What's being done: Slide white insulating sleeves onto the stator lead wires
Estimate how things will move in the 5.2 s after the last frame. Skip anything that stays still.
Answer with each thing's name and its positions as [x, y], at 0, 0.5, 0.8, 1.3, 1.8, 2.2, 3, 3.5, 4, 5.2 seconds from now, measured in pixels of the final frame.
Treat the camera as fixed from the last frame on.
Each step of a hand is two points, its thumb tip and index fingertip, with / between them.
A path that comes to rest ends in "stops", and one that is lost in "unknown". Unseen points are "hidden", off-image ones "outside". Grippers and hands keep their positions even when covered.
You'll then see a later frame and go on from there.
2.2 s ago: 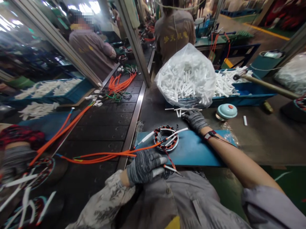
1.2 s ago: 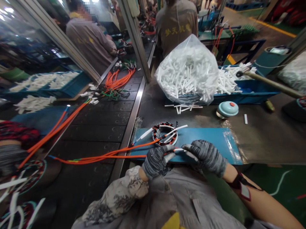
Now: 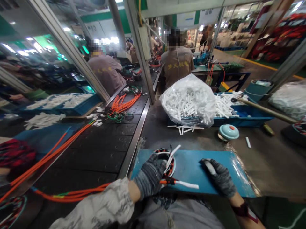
stator with orange lead wires: [163, 163] [122, 161] [101, 153] [76, 171] stops
white insulating sleeve: [188, 185] [136, 142] [114, 131] [106, 128] stops
left hand: [169, 180]/[170, 163] [128, 162]/[119, 153] [111, 147]/[94, 144] [154, 141]/[152, 136] [153, 142]/[153, 138] [153, 142]/[153, 139] [153, 142]/[153, 138] [153, 142]/[153, 138] [153, 142]/[152, 138] [152, 141]/[149, 131]

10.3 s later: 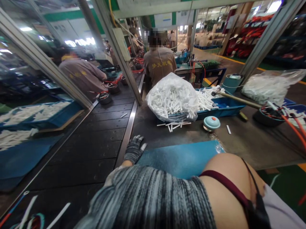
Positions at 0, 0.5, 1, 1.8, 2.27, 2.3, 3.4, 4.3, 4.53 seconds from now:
handful of white sleeves: hidden hidden hidden [173, 101] [174, 105] [174, 108] [174, 128] stops

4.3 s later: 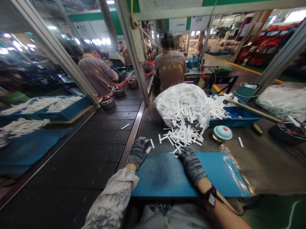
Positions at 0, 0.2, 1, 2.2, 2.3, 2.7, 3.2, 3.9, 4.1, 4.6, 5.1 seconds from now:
white insulating sleeve: hidden hidden hidden hidden hidden [176, 155] [176, 155] [186, 160] [189, 164] hidden hidden
left hand: [150, 146]/[149, 142] [154, 150]/[157, 148] [154, 149]/[155, 143] [156, 152]/[157, 143] stops
right hand: [184, 157]/[175, 152] [186, 155]/[178, 150] [179, 167]/[175, 163] [176, 169]/[173, 156] [175, 169]/[173, 157] [174, 169]/[173, 157] [178, 168]/[174, 158] [191, 167]/[190, 159] [193, 168]/[191, 157] [183, 167]/[178, 156] [183, 167]/[180, 156]

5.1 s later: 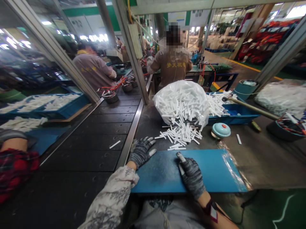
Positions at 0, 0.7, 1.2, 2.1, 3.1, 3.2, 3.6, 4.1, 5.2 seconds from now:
white insulating sleeve: [115, 144] [115, 144] [118, 141] hidden [155, 153] [158, 153] [158, 151] [158, 153] hidden
left hand: [155, 149]/[156, 142] [141, 142]/[140, 135] [120, 143]/[120, 141] unknown

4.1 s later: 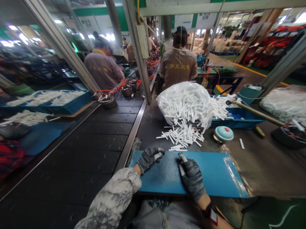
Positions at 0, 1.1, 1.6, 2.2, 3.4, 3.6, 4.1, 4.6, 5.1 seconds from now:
left hand: [163, 154]/[164, 153] [160, 155]/[166, 153] [161, 155]/[166, 150] [161, 154]/[166, 151] [164, 155]/[167, 152] [165, 158]/[167, 154] [164, 158]/[165, 157] [165, 160]/[164, 155] [162, 155]/[165, 152]
right hand: [182, 164]/[179, 154] [182, 165]/[179, 154] [188, 164]/[185, 155] [185, 165]/[180, 163] [183, 164]/[178, 158] stops

